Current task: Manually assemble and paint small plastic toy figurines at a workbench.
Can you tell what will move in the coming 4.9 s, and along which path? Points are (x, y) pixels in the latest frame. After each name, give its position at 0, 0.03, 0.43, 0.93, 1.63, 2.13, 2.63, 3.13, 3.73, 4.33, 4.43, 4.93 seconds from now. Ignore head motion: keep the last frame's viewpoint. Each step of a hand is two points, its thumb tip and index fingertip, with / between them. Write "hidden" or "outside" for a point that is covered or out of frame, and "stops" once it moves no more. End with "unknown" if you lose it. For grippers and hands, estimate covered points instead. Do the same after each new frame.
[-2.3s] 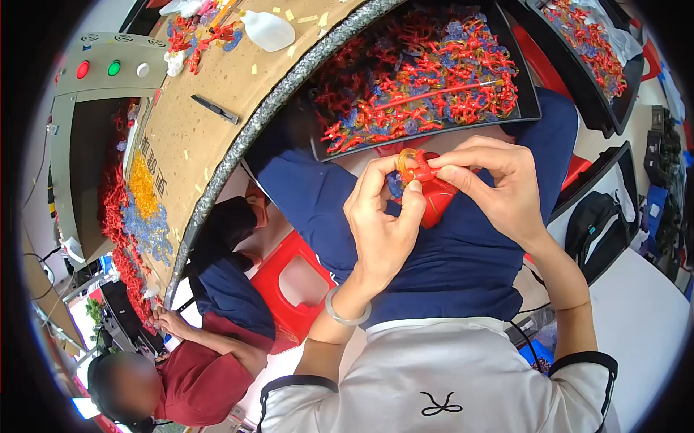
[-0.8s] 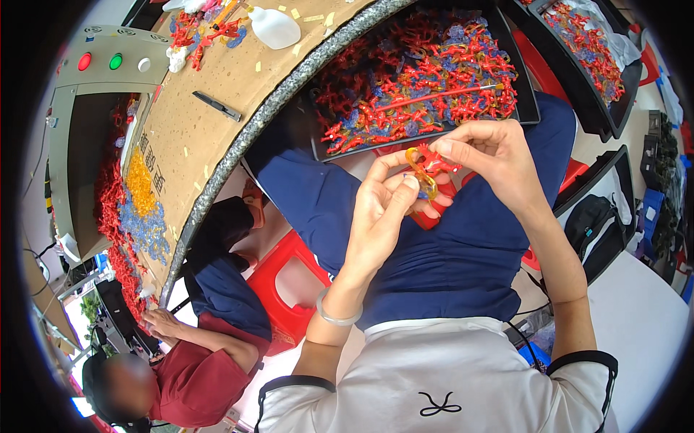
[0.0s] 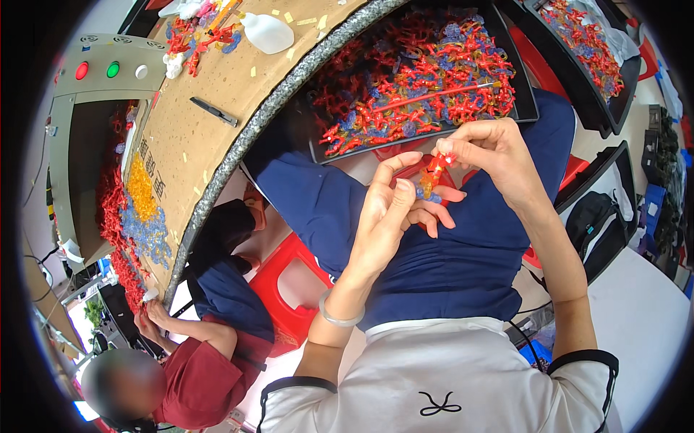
red toy figurine with yellow ring and blue base: (433, 178) (433, 177) (435, 178) (345, 165) (363, 170) (385, 167) (406, 173) (411, 171) (417, 169) (428, 170) (427, 172) (420, 173)
red-handled paintbrush: (436, 95) (436, 95) (436, 95) (436, 95) (420, 98) (563, 101) (564, 175) (575, 187) (539, 81) (420, 92) (418, 98) (426, 100)
left hand: (404, 171)/(420, 157) (404, 170)/(421, 157) (417, 182)/(431, 158) (350, 192)/(336, 139) (394, 194)/(345, 146) (416, 190)/(370, 142) (432, 194)/(393, 151) (432, 193)/(399, 150) (423, 195)/(404, 139) (424, 182)/(414, 142) (430, 187)/(404, 140) (417, 188)/(389, 141)
right hand: (446, 146)/(438, 149) (446, 145)/(438, 149) (442, 144)/(436, 150) (398, 66)/(394, 65) (463, 89)/(457, 83) (544, 95)/(543, 88) (495, 174)/(517, 164) (484, 183)/(495, 178) (507, 123)/(494, 113) (439, 150)/(428, 147) (437, 153)/(427, 150) (435, 151)/(422, 153)

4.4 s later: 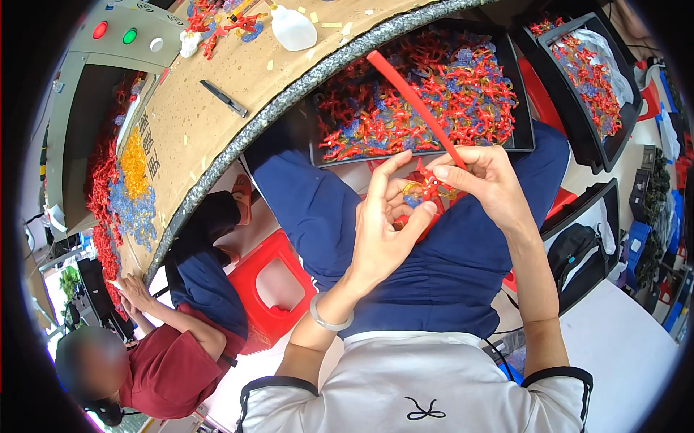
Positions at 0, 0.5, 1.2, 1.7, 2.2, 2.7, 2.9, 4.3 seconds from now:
red toy figurine with yellow ring and blue base: (426, 188) (420, 189) (424, 191) (425, 192) (425, 194) (402, 176) (374, 168) (369, 152)
red-handled paintbrush: (428, 117) (436, 120) (434, 121) (438, 122) (439, 121) (459, 102) (427, 102) (418, 99)
white glue bottle: (293, 28) (293, 28) (293, 28) (293, 28) (293, 28) (293, 28) (293, 28) (431, 191)
left hand: (427, 204)/(408, 156) (415, 203)/(395, 155) (414, 198)/(410, 166) (420, 205)/(413, 162) (420, 204)/(421, 169) (394, 187)/(392, 149) (369, 180)/(365, 143) (375, 170)/(360, 132)
right hand: (438, 172)/(429, 168) (437, 170)/(424, 170) (433, 167)/(428, 179) (436, 167)/(434, 180) (438, 168)/(430, 179) (478, 113)/(470, 98) (455, 98)/(449, 77) (424, 205)/(442, 171)

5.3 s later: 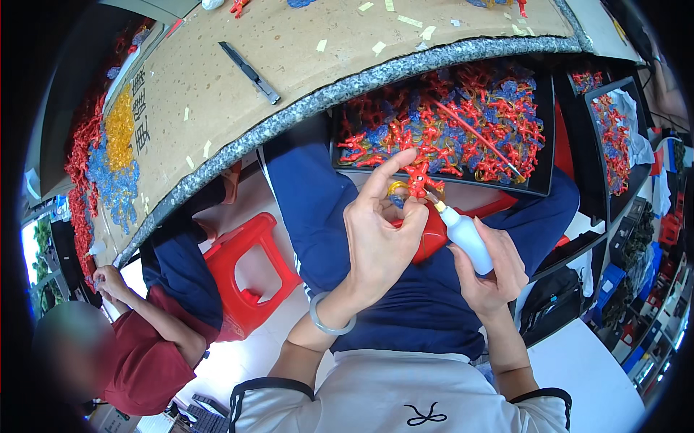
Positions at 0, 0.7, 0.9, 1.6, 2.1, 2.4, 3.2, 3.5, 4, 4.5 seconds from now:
red toy figurine with yellow ring and blue base: (413, 182) (414, 180) (414, 180) (413, 180) (407, 182) (403, 182) (444, 224) (454, 237) (460, 250) (464, 249)
white glue bottle: (467, 239) hidden hidden hidden (505, 195) (453, 22) (381, 6) stops
left hand: (419, 199)/(409, 153) (420, 200)/(412, 153) (420, 199)/(412, 154) (420, 198)/(414, 152) (406, 193)/(407, 158) (394, 194)/(398, 163) (440, 231)/(434, 187) (449, 241)/(445, 200) (457, 248)/(457, 216) (456, 250)/(456, 219)

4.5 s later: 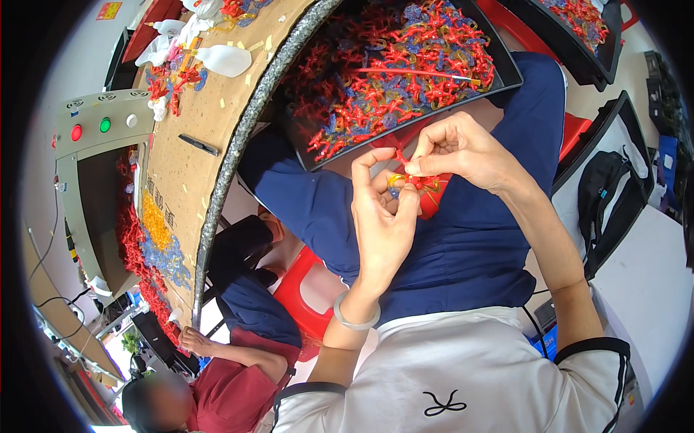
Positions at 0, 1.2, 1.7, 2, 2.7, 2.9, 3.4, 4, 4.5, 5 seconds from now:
red toy figurine with yellow ring and blue base: (410, 179) (402, 179) (401, 177) (400, 175) (406, 175) (403, 160) (394, 160) (399, 163) (396, 165) (391, 163)
left hand: (407, 183)/(389, 155) (402, 188)/(382, 154) (401, 186)/(378, 149) (401, 185)/(381, 146) (394, 170)/(412, 155) (399, 170)/(384, 144) (398, 172)/(384, 159) (389, 167)/(384, 160) (406, 189)/(382, 157) (413, 192)/(375, 155)
right hand: (413, 169)/(421, 173) (410, 172)/(409, 170) (409, 171)/(405, 161) (413, 170)/(409, 162) (413, 158)/(407, 153) (416, 143)/(410, 137) (417, 150)/(416, 141) (415, 164)/(424, 159) (413, 181)/(421, 170) (419, 180)/(414, 174)

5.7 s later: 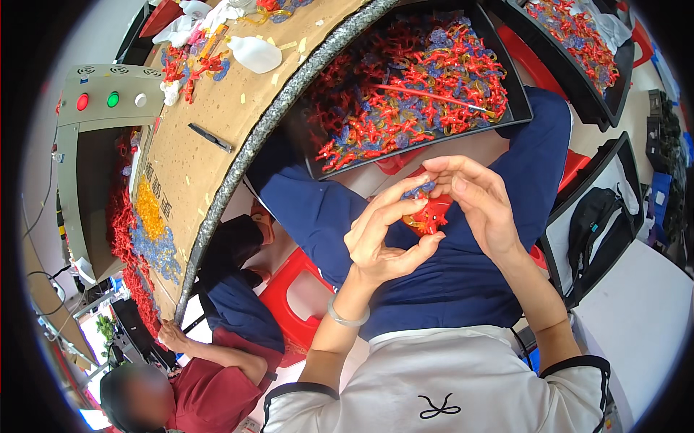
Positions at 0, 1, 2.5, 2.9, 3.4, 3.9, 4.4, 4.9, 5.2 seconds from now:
red toy figurine with yellow ring and blue base: (424, 209) (392, 224) (402, 233) (400, 225) (442, 192) (458, 154) (624, 47) hidden hidden
red-handled paintbrush: (437, 96) (437, 96) (437, 96) (437, 96) (437, 96) (437, 96) (437, 96) (420, 95) (431, 88)
left hand: (441, 228)/(419, 197) (360, 247)/(392, 208) (380, 256)/(401, 176) (374, 249)/(397, 170) (432, 171)/(437, 150) (453, 127)/(470, 134) (375, 111)/(377, 104) (352, 112)/(333, 93) (355, 107)/(339, 98)
right hand: (456, 178)/(433, 166) (452, 179)/(423, 173) (444, 187)/(418, 185) (429, 232)/(415, 185) (448, 211)/(443, 179) (468, 171)/(467, 149) (630, 63)/(617, 54) (455, 108)/(457, 96) (480, 99)/(486, 93)

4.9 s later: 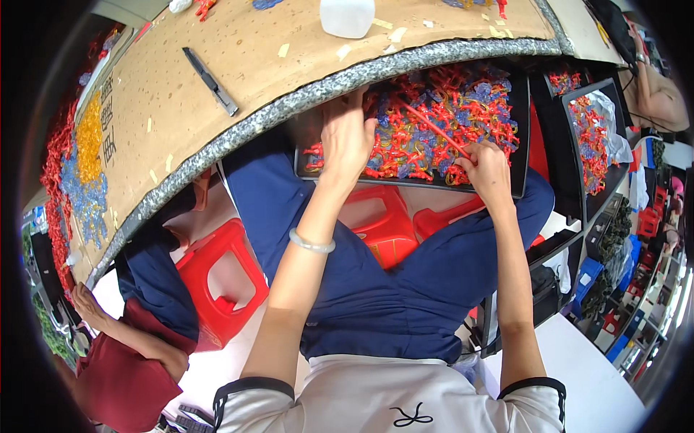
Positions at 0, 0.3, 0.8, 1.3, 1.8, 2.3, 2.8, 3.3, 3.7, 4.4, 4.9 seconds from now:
red-handled paintbrush: (442, 134) (462, 137) (543, 196) (556, 207) (567, 201) (568, 208) (573, 208) (531, 206) (517, 210) (512, 203) (521, 209)
red toy figurine with yellow ring and blue base: hidden hidden (405, 146) (432, 154) (433, 159) (438, 165) (440, 168) (442, 174) (441, 181) (442, 181) (446, 175)
left hand: (367, 118)/(360, 90) (368, 112)/(358, 96) (412, 146)/(411, 142) (429, 167)/(434, 144) (435, 178)/(437, 141) (440, 185)/(442, 147) (442, 188)/(445, 155) (431, 176)/(441, 144) (436, 184)/(443, 155) (435, 171)/(454, 156) (447, 192)/(443, 145)
right hand: (464, 160)/(471, 150) (497, 167)/(503, 164) (522, 182)/(520, 176) (518, 185)/(508, 171) (500, 180)/(495, 177) (495, 181)/(496, 176) (495, 183)/(494, 181) (491, 162)/(487, 151) (459, 172)/(478, 176) (462, 174)/(490, 179) (478, 168)/(497, 177)

